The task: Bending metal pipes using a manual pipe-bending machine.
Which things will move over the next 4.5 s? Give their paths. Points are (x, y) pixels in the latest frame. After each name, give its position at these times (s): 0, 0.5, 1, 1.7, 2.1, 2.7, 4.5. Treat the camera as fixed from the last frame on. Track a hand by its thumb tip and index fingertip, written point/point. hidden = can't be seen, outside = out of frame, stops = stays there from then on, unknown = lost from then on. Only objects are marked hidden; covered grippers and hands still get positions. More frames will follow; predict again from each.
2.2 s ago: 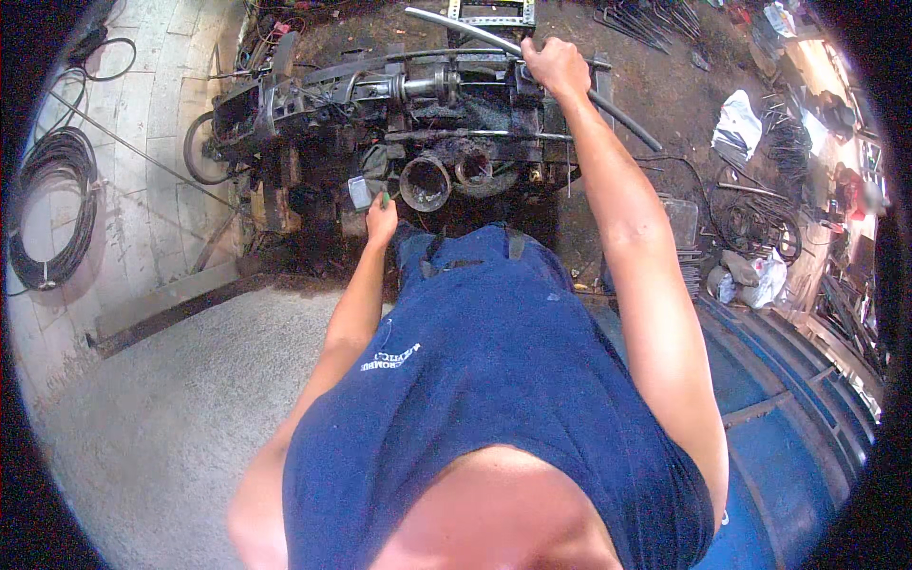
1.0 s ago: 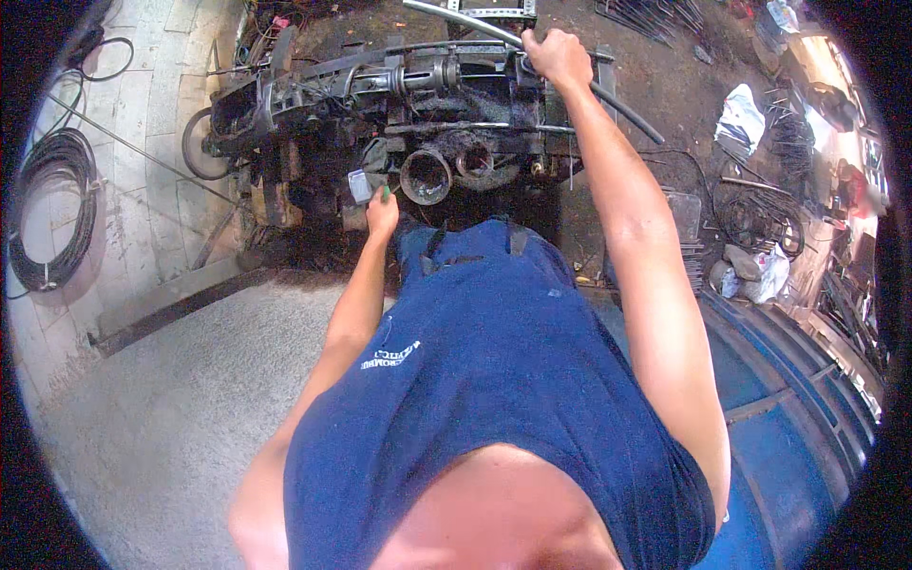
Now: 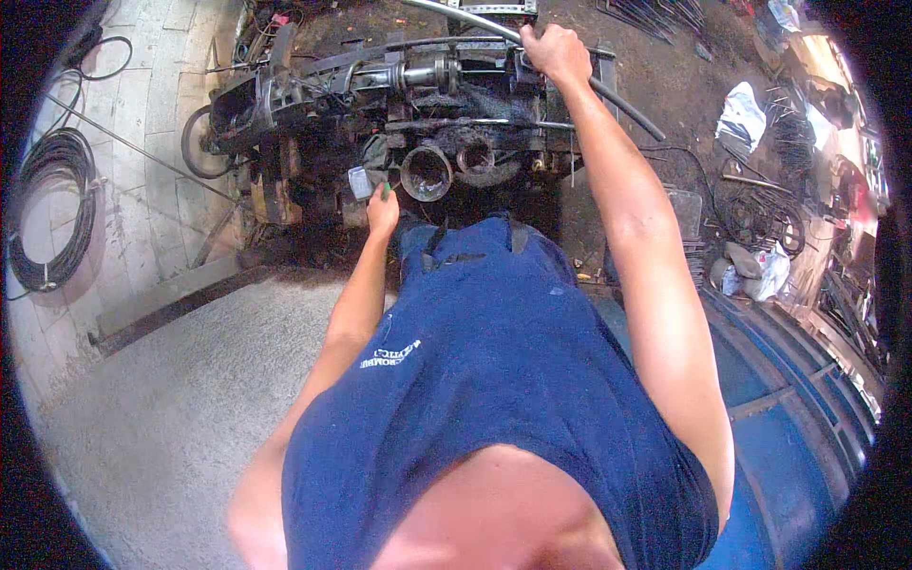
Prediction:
left hand: (390, 190)/(380, 184) (389, 190)/(386, 196) (388, 189)/(384, 199) (389, 190)/(385, 199) (390, 190)/(394, 208) stops

